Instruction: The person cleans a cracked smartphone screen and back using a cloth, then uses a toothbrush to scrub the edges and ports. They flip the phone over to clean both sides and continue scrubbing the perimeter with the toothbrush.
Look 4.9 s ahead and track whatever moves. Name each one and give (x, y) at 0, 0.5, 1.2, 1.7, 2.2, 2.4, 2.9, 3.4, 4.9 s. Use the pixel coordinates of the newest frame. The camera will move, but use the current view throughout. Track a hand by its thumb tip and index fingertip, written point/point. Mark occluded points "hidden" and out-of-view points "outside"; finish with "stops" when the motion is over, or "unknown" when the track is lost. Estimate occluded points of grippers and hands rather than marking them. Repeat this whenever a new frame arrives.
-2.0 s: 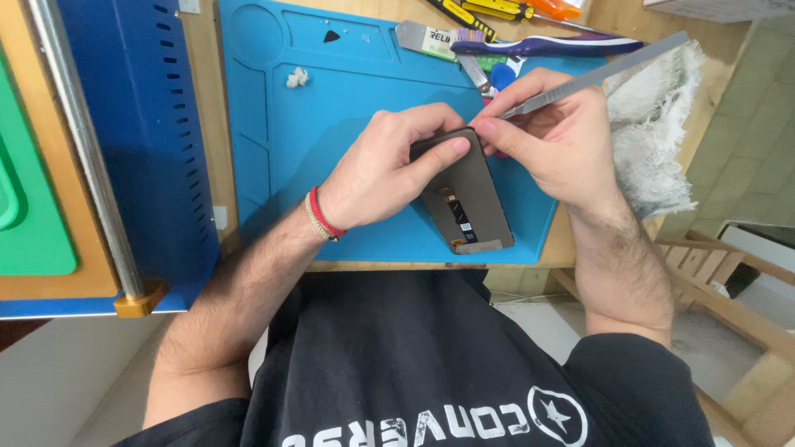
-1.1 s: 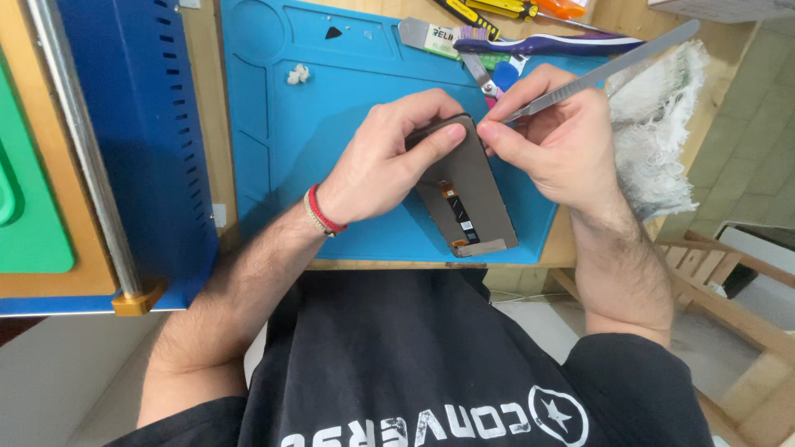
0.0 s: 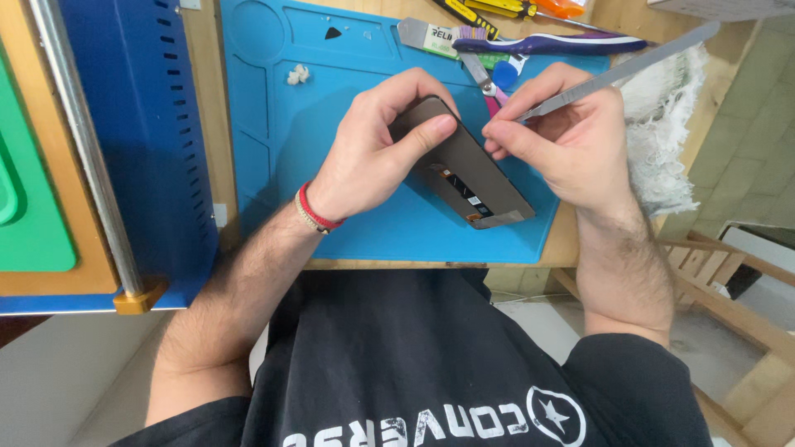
metal scalpel: (604, 78) (591, 84) (584, 92) (599, 81) (593, 93) (591, 94) (590, 93) (590, 91) (605, 81)
left hand: (454, 125)/(451, 130) (468, 151)/(464, 143) (468, 151)/(449, 146) (471, 153)/(450, 148) (468, 151)/(446, 146) (468, 151)/(446, 145) (467, 152)/(444, 147) (468, 151)/(446, 146) (449, 120)/(425, 117)
right hand: (487, 134)/(505, 127) (483, 134)/(494, 126) (476, 140)/(489, 133) (493, 121)/(508, 116) (488, 132)/(502, 124) (483, 137)/(494, 130) (482, 135)/(494, 128) (483, 138)/(495, 131) (492, 134)/(507, 131)

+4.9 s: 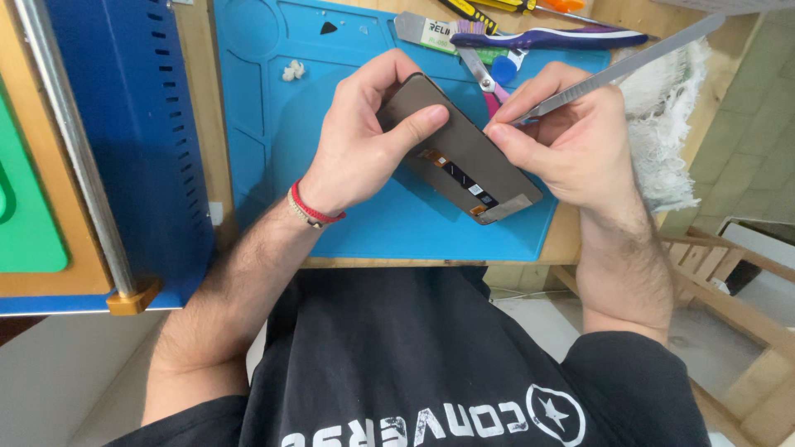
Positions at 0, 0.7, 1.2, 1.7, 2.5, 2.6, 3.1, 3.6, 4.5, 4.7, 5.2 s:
smartphone screen panel: (458, 151) (459, 163) (458, 161) (457, 162) (459, 162) (458, 163) (457, 161) (458, 160) (457, 125) (455, 135) (432, 134)
left hand: (447, 116)/(423, 113) (458, 132)/(430, 131) (454, 126)/(429, 123) (454, 127)/(428, 127) (454, 129)/(430, 128) (456, 131)/(430, 131) (454, 124)/(430, 125) (456, 123)/(444, 113) (462, 137)/(419, 34) (462, 139)/(443, 132) (461, 126)/(450, 126)
right hand: (491, 131)/(506, 127) (484, 134)/(500, 126) (486, 134)/(504, 128) (485, 137)/(499, 130) (486, 140)/(502, 133) (485, 137)/(501, 131) (485, 149)/(503, 144) (485, 131)/(499, 126) (510, 96)/(524, 96) (502, 105)/(515, 103) (498, 116)/(502, 111)

